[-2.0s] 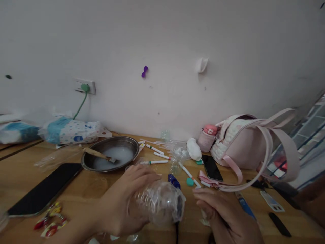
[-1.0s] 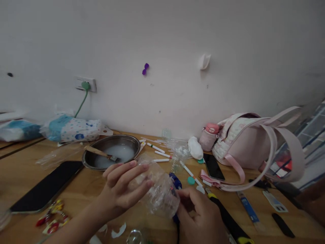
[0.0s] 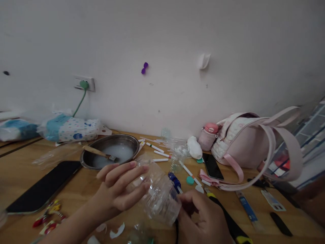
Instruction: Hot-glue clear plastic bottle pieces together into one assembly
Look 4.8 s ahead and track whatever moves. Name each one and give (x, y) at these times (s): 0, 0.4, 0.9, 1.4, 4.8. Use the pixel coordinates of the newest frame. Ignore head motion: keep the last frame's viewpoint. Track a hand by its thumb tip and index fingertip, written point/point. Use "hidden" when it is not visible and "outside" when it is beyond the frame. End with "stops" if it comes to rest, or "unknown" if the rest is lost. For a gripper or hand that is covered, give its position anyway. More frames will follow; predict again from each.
clear ribbed plastic bottle section: (158, 195) (161, 194) (159, 199) (160, 204) (150, 165)
left hand: (140, 179)/(146, 188) (138, 188)/(152, 181) (141, 224)/(158, 192) (145, 229)/(157, 207) (154, 172)/(157, 168)
right hand: (176, 203)/(173, 209) (180, 196)/(178, 207) (183, 195)/(182, 197) (179, 197)/(179, 202) unknown

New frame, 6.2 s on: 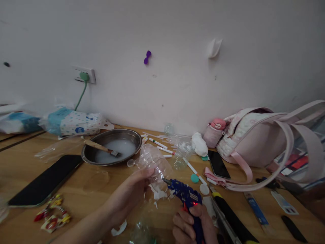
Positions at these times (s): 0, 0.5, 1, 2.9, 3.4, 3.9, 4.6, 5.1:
clear ribbed plastic bottle section: (154, 164) (154, 166) (155, 166) (153, 167) (151, 169) (153, 173) stops
blue hot glue gun: (186, 197) (186, 200) (181, 201) hidden (184, 210) (185, 210) (183, 211) (181, 214)
right hand: (194, 207)/(194, 224) (192, 214)/(191, 229) (186, 219)/(190, 233) unknown

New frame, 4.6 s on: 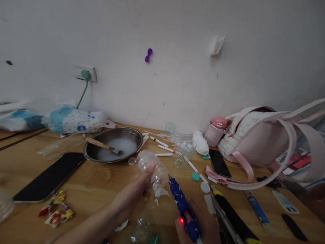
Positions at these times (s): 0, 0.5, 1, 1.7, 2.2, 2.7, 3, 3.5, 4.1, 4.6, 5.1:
clear ribbed plastic bottle section: (153, 171) (154, 172) (155, 173) (157, 172) (156, 168) (138, 157) (140, 160) (142, 160) (145, 163) (149, 168) (149, 169)
blue hot glue gun: (184, 208) (181, 212) (183, 208) (185, 201) (180, 205) (184, 197) (186, 194) (186, 187) stops
clear bottle top with green cap: (144, 230) (144, 230) (144, 230) (144, 230) (144, 230) (144, 230) (144, 230) (144, 230) (171, 196) (173, 192) (171, 198)

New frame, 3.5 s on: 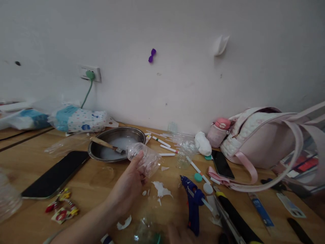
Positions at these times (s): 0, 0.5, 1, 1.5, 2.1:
clear ribbed plastic bottle section: (145, 159) (148, 162) (152, 167) (153, 169) (157, 174)
clear bottle top with green cap: (148, 230) (174, 196) (176, 192) (174, 197) (182, 202)
left hand: (145, 153)/(157, 157) (147, 155)/(158, 157) (150, 159)/(162, 164) (152, 162)/(165, 164) (154, 171)/(169, 170)

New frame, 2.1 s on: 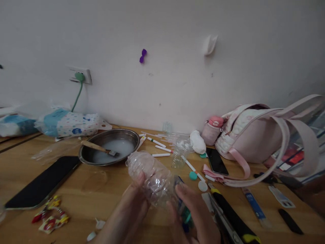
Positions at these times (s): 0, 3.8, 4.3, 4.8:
clear ribbed plastic bottle section: (148, 175) (151, 177) (154, 178) (154, 177)
clear bottle top with green cap: (174, 201) hidden hidden (174, 208)
left hand: (145, 171)/(160, 170) (141, 184)/(160, 174) (145, 179)/(166, 176) (145, 178)/(163, 178)

